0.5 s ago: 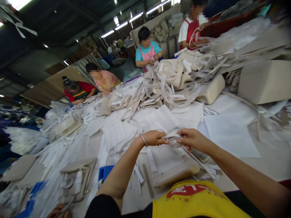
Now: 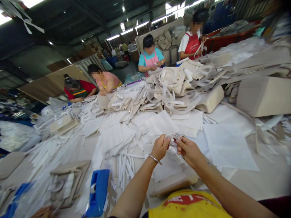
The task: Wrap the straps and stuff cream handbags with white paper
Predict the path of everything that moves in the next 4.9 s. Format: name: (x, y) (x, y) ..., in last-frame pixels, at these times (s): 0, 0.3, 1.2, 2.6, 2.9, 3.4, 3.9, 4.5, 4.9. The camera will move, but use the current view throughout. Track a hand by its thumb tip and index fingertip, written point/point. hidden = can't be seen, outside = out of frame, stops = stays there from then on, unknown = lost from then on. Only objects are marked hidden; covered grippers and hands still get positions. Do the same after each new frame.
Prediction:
coiled wrapped bag strap: (174, 140) (173, 145) (162, 152) (158, 143) (151, 138) (151, 143) (149, 138) (154, 145) (150, 142)
left hand: (170, 138)/(169, 142) (173, 149)/(169, 147) unknown
right hand: (178, 141)/(175, 139) (177, 151)/(174, 149) (162, 162)/(161, 150) (157, 145)/(159, 145) (152, 136)/(154, 137) (151, 144)/(151, 141) (149, 136)/(152, 136) (151, 143)/(154, 143) (149, 140)/(152, 138)

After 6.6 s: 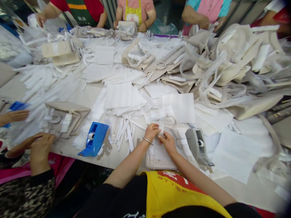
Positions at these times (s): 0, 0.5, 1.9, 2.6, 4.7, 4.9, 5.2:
coiled wrapped bag strap: (161, 131) (156, 133) (165, 136) (164, 140) hidden (157, 141) (156, 139)
left hand: (161, 130)/(159, 126) (156, 141)/(151, 138) (167, 140)/(163, 142) (166, 139)/(162, 140) unknown
right hand: (159, 136)/(160, 135) (159, 136)/(160, 137) (168, 143)/(165, 144) (202, 172)/(199, 165) unknown

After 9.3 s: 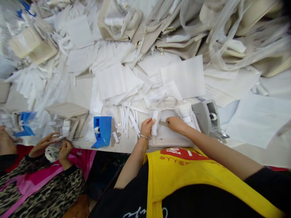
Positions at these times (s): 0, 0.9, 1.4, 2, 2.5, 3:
small paper strip: (163, 124) (158, 123) (156, 122) (153, 122) (153, 122) (156, 123)
left hand: (155, 120)/(155, 118) (158, 122)/(158, 120) (155, 122)/(156, 120) (148, 122)/(148, 123) (151, 122)/(151, 126) (154, 122)/(153, 127)
right hand: (168, 125)/(168, 126) (158, 123)/(160, 124) (156, 122)/(160, 124) (155, 122)/(158, 125) (155, 122)/(158, 126) (156, 122)/(160, 127)

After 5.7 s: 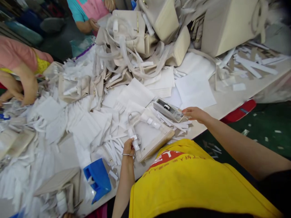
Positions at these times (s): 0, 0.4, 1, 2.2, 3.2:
right hand: (184, 113)/(183, 113) (176, 112)/(178, 112) (186, 117)/(184, 118) (134, 140)/(137, 141) (137, 140)/(135, 139)

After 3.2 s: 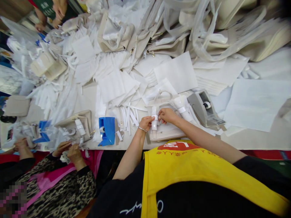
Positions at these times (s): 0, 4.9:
cream handbag: (167, 124) (141, 104)
left hand: (155, 118)/(155, 119) (163, 101)/(160, 100)
right hand: (159, 119)/(158, 117) (182, 114)/(170, 111)

